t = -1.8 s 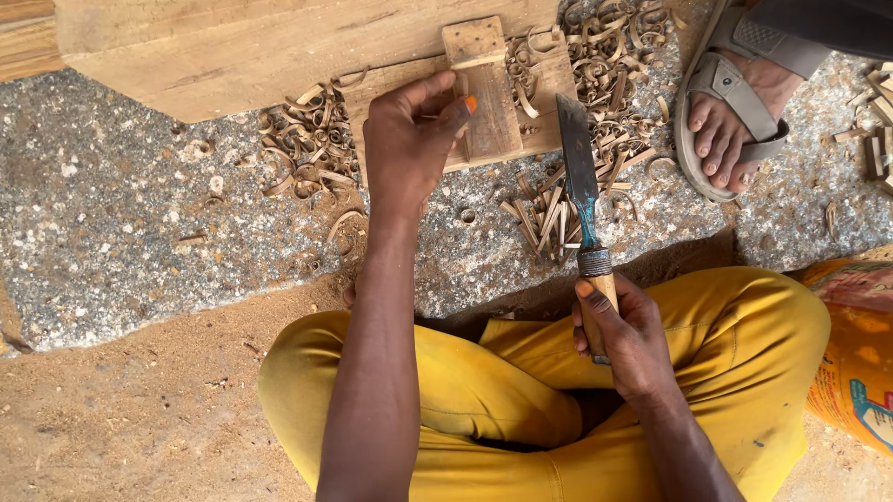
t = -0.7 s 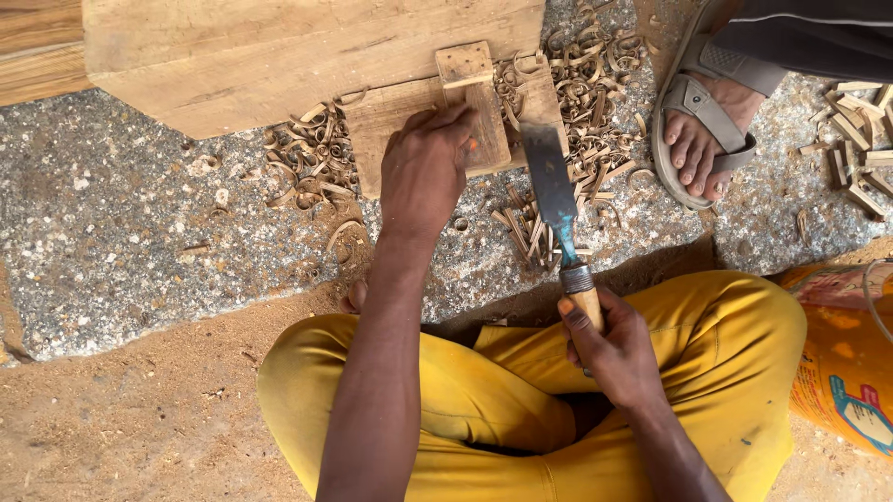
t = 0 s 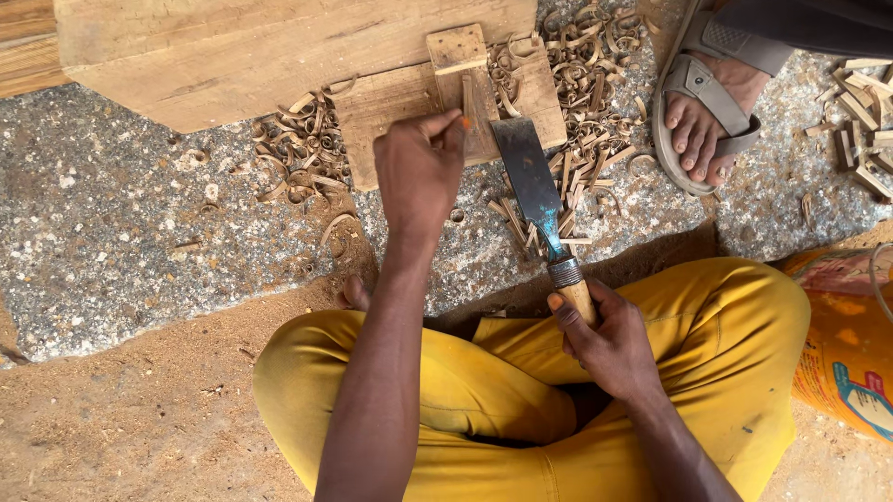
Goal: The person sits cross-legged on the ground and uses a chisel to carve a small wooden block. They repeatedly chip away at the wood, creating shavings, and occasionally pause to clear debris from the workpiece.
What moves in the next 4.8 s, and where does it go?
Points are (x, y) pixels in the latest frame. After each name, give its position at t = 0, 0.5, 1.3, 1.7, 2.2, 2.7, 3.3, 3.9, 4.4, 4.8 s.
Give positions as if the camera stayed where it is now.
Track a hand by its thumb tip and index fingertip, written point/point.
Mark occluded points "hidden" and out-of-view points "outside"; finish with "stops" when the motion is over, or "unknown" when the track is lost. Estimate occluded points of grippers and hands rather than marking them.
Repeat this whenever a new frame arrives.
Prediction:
wide chisel with wooden handle: (550, 227) (550, 230) (542, 234) (519, 233) (507, 231) (508, 235) (507, 233) (511, 230) (521, 223) (510, 224)
left hand: (458, 128)/(458, 119) (458, 126)/(472, 103) (447, 133)/(473, 104) (459, 152)/(468, 102) (458, 154)/(468, 104) (457, 152)/(469, 106) (453, 146)/(466, 103) (452, 146)/(466, 101) (450, 144)/(463, 102) (480, 155)/(509, 105)
right hand: (554, 301)/(563, 320) (551, 304)/(580, 250) (551, 311)/(567, 253) (518, 302)/(532, 252) (509, 303)/(520, 253) (510, 304)/(518, 255) (509, 301)/(518, 256) (513, 298)/(522, 254) (532, 283)/(535, 242) (524, 290)/(527, 246)

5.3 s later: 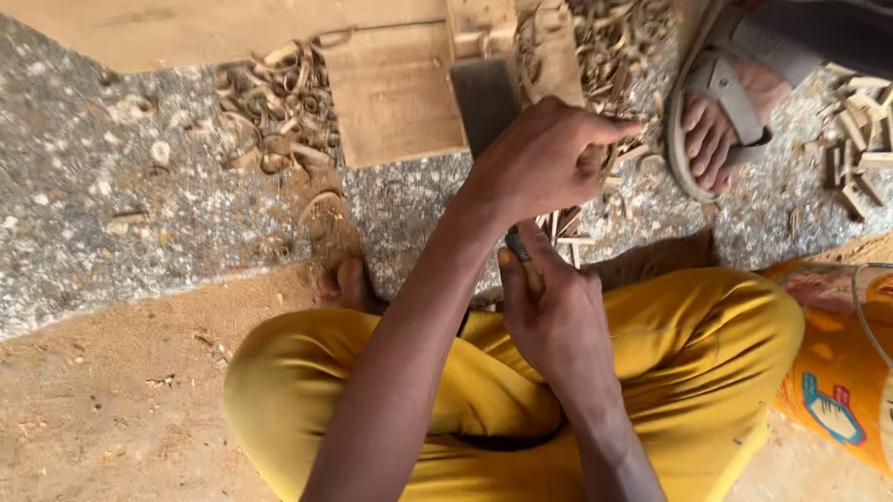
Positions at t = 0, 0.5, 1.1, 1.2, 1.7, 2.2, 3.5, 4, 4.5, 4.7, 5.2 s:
wide chisel with wooden handle: (508, 181) (492, 160) (546, 211) (551, 220) (544, 224) (545, 223) (550, 220) (547, 224) (526, 229) (524, 227) (519, 224)
left hand: (582, 171)/(632, 127) (540, 116)/(586, 71) (445, 64)/(476, 19) (452, 60)/(489, 13) (416, 42)/(440, 26) (427, 87)/(454, 64) (482, 104)/(482, 83) (457, 114)/(479, 87) (459, 119)/(484, 82) stops
right hand: (508, 266)/(520, 222) (489, 226)/(490, 190) (539, 285)/(555, 238) (542, 293)/(561, 247) (536, 296)/(552, 249) (541, 298)/(554, 252) (542, 304)/(562, 241) (539, 305)/(559, 255) (522, 312)/(538, 260) (520, 312)/(537, 261) (519, 308)/(530, 253)

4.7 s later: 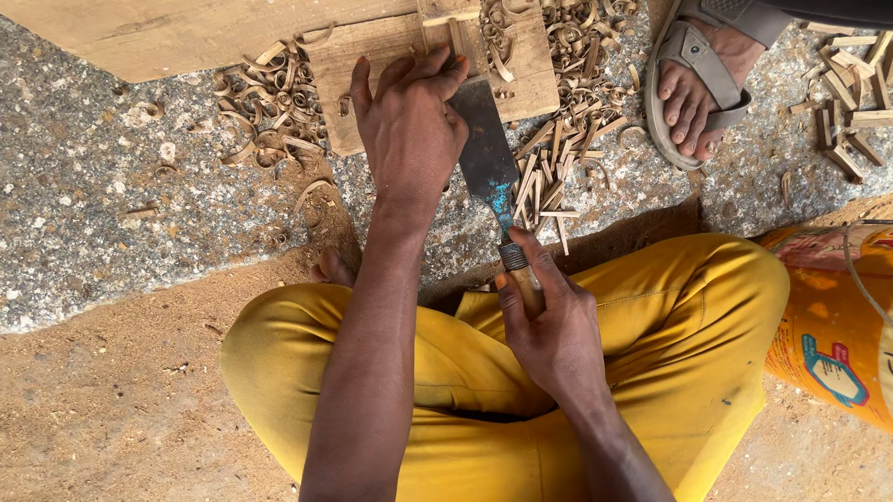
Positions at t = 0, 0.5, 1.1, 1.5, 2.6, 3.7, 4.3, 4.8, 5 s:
wide chisel with wooden handle: (501, 199) (496, 198) (494, 183) (478, 139) (525, 199) (526, 196) (522, 197) (502, 197) (503, 196)
left hand: (439, 104)/(459, 67) (438, 102)/(458, 65) (490, 160)/(490, 129) (474, 132)/(479, 85) (453, 111)/(462, 50) (452, 88)/(450, 66) (439, 107)/(455, 62) stops
right hand: (501, 281)/(514, 231) (500, 278)/(508, 225) (501, 266)/(506, 230) (485, 211)/(484, 163) (524, 270)/(534, 228) (525, 270)/(541, 218) (520, 271)/(533, 224) (502, 273)/(516, 225) (504, 271)/(517, 225)

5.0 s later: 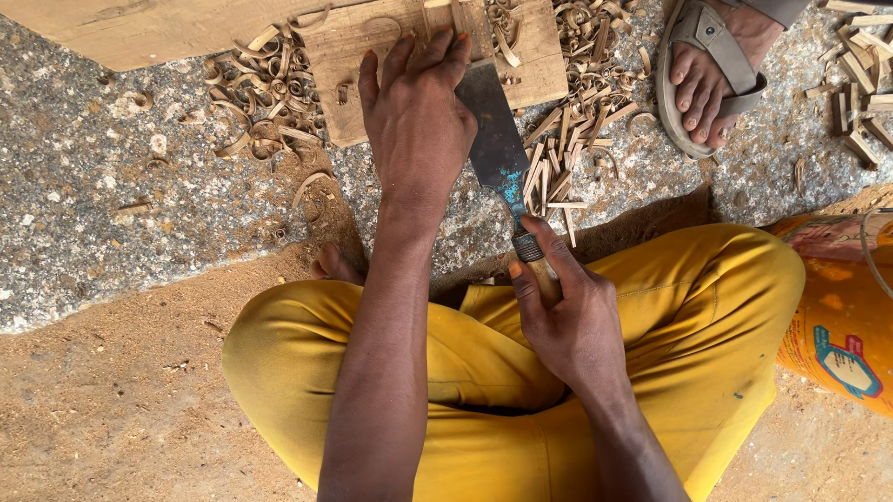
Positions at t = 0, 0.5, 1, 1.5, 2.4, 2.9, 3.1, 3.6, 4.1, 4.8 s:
wide chisel with wooden handle: (512, 188) (511, 188) (500, 185) (483, 131) (543, 172) (535, 179) (537, 179) (538, 179) (537, 179) (532, 185)
left hand: (445, 99)/(459, 44) (443, 97)/(459, 45) (489, 155)/(489, 128) (481, 110)/(485, 59) (415, 78)/outside (441, 87)/(462, 35) (444, 81)/(468, 47) (449, 83)/(459, 50) stops
right hand: (513, 267)/(527, 219) (514, 263)/(526, 213) (510, 262)/(519, 208) (493, 205)/(500, 137) (540, 245)/(555, 203) (535, 252)/(546, 211) (538, 251)/(550, 209) (535, 259)/(548, 204) (532, 258)/(546, 207) (531, 258)/(541, 215)

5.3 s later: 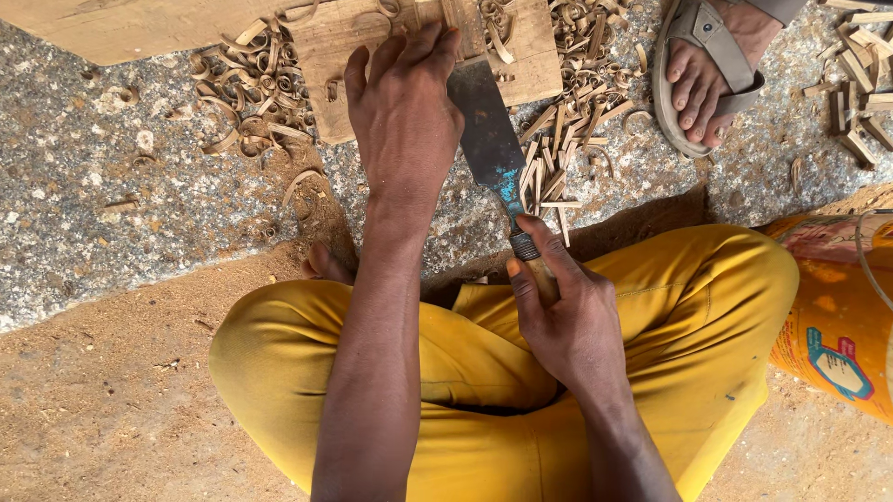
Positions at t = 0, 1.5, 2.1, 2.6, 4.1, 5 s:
wide chisel with wooden handle: (508, 188) (506, 184) (484, 155) (465, 107) (524, 193) (502, 188)
left hand: (437, 97)/(447, 35) (430, 83)/(447, 34) (480, 132)/(480, 118) (419, 105)/(435, 35) (443, 96)/(453, 41) (441, 98)/(450, 39)
right hand: (511, 264)/(524, 217) (511, 258)/(516, 213) (494, 232)/(499, 173) (468, 179)/(471, 126) (518, 266)/(533, 222) (502, 264)/(514, 214)

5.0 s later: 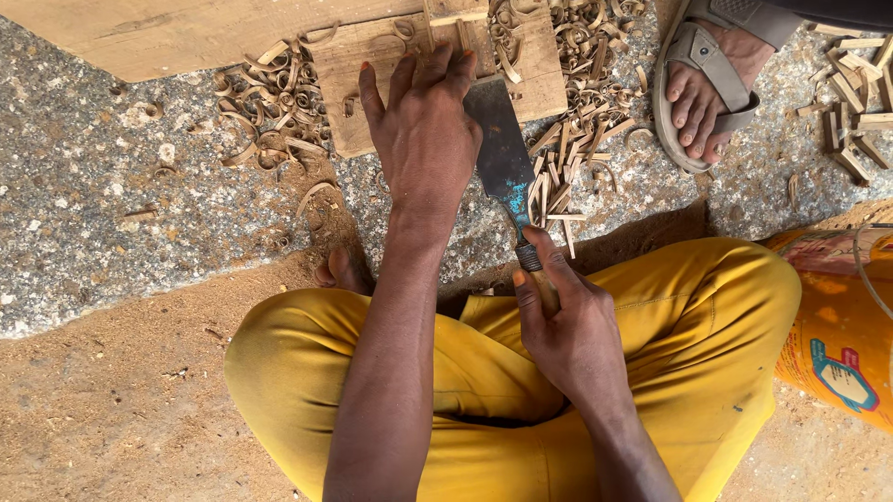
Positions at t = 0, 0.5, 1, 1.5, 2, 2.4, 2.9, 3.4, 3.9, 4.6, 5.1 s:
wide chisel with wooden handle: (516, 202) (511, 203) (509, 203) (509, 202) (508, 200) (493, 176) (528, 156) (525, 207) (518, 199) stops
left hand: (455, 115)/(465, 60) (456, 115)/(465, 61) (454, 114)/(464, 61) (451, 110)/(463, 61) (451, 111)/(466, 60) (491, 141)/(488, 139) (441, 104)/(456, 45) (450, 105)/(467, 58) (442, 111)/(463, 55) stops
right hand: (516, 276)/(528, 227) (513, 279)/(524, 231) (512, 277)/(522, 231) (511, 278)/(522, 233) (511, 279)/(515, 228) (502, 257)/(510, 198) (523, 234)/(527, 190) (526, 279)/(535, 233) (520, 270)/(527, 223) stops

